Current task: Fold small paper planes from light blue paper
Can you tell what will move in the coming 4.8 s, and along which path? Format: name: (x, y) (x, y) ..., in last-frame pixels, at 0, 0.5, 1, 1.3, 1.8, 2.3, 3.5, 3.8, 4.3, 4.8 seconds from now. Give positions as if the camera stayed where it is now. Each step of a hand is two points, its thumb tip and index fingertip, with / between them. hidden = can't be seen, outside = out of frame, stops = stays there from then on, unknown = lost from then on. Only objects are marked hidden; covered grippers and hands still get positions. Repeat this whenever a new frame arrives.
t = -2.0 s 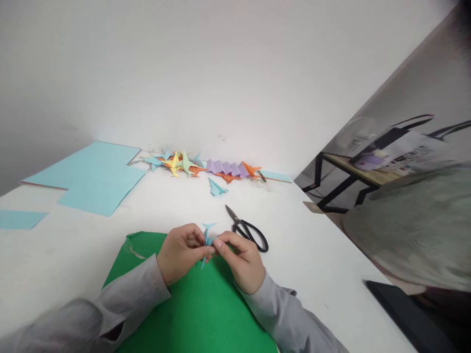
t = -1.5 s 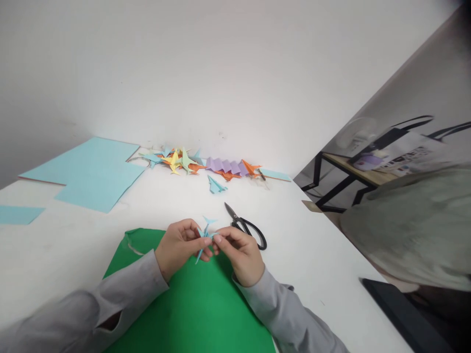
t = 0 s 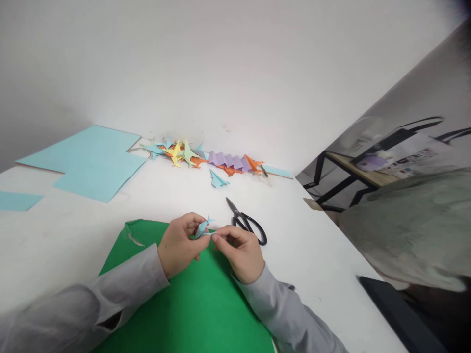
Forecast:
small light blue paper plane: (204, 229) (204, 235) (203, 232) (202, 234) (201, 230) (202, 232) (200, 229) (200, 230) (199, 229) (195, 236)
right hand: (212, 237)/(212, 240) (211, 241)/(212, 244) (213, 238)/(212, 245) (213, 238)/(210, 245) (214, 238)/(210, 246) (216, 238)/(213, 243) (215, 238)/(211, 240) (216, 238)/(211, 243) (215, 239)/(209, 240) (212, 246)/(203, 245)

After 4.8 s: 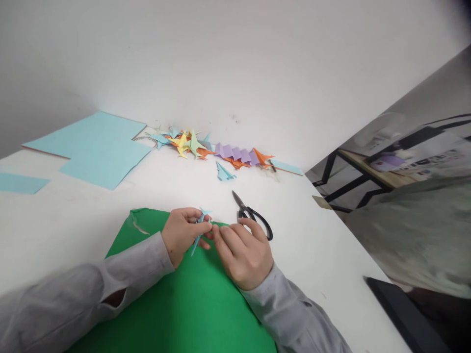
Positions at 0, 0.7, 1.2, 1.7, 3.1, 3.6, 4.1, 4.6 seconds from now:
left hand: (217, 225)/(210, 226) (216, 227)/(218, 228) (217, 228)/(218, 229) (216, 228)/(216, 226) (219, 227)/(217, 222) (220, 222)/(217, 221) (220, 225)/(219, 228) (216, 229)/(214, 228)
right hand: (218, 237)/(208, 236) (217, 228)/(218, 237) (216, 228)/(218, 236) (212, 232)/(217, 237) (215, 227)/(214, 233) (216, 226)/(216, 229) (215, 226)/(212, 231) (216, 229)/(213, 234)

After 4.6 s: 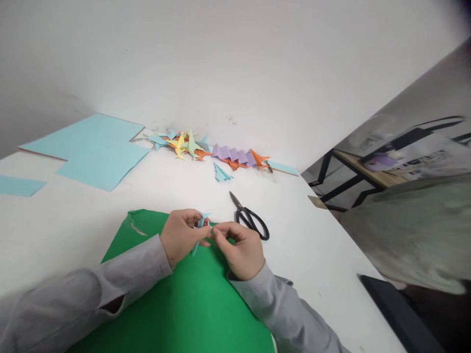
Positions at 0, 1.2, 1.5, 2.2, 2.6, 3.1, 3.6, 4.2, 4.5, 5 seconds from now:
left hand: (214, 230)/(212, 229) (213, 223)/(209, 224) (214, 223)/(207, 226) (215, 221)/(207, 223) (217, 222)/(207, 222) (215, 220)/(208, 221) (216, 224)/(215, 219) stops
right hand: (213, 230)/(211, 235) (219, 233)/(210, 226) (218, 235)/(209, 226) (218, 233)/(207, 223) (217, 232)/(208, 225) (218, 236)/(210, 225) (217, 222)/(213, 229) stops

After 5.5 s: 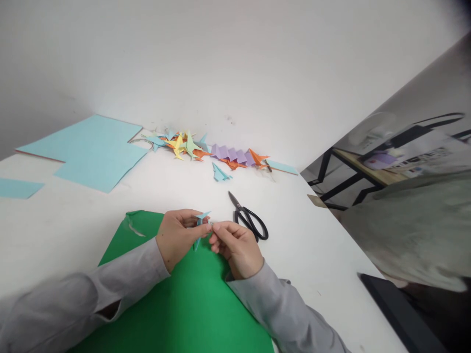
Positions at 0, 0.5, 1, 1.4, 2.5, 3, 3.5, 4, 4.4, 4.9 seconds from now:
right hand: (213, 224)/(210, 233) (212, 225)/(211, 237) (212, 226)/(207, 236) (211, 226)/(208, 236) (214, 225)/(213, 235) (211, 226)/(210, 235) (211, 227)/(210, 236) (215, 224)/(212, 232) (212, 227)/(210, 230) (213, 227)/(201, 227)

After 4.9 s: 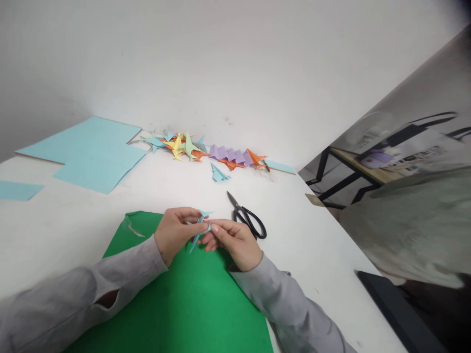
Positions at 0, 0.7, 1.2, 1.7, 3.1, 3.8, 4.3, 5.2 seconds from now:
right hand: (211, 226)/(200, 226) (212, 223)/(202, 221) (211, 225)/(201, 221) (213, 226)/(204, 222) (211, 226)/(207, 221) (211, 225)/(209, 224) (210, 225)/(209, 230) (214, 218)/(213, 227)

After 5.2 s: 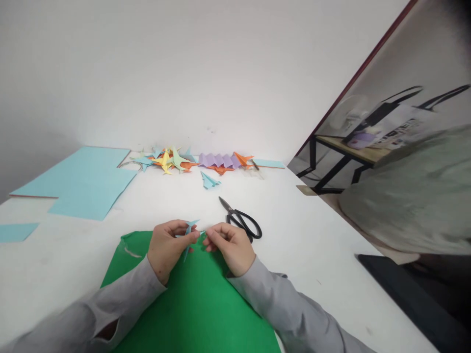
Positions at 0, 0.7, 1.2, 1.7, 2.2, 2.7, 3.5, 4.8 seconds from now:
small light blue paper plane: (189, 234) (195, 219) (202, 234) (207, 244) (205, 253) (206, 248) (201, 241) (201, 243)
left hand: (204, 235)/(197, 230) (174, 207)/(196, 214) (189, 216)/(199, 229) (212, 248)/(207, 244) (216, 248)/(214, 248) (215, 255)/(216, 246) (210, 240)/(207, 234) (211, 243)/(207, 239)
right hand: (205, 228)/(207, 237) (205, 229)/(204, 236) (216, 227)/(214, 226) (215, 226)/(215, 229) (207, 230)/(207, 236) (211, 225)/(212, 232) (207, 238)/(204, 234) (204, 243)/(207, 240)

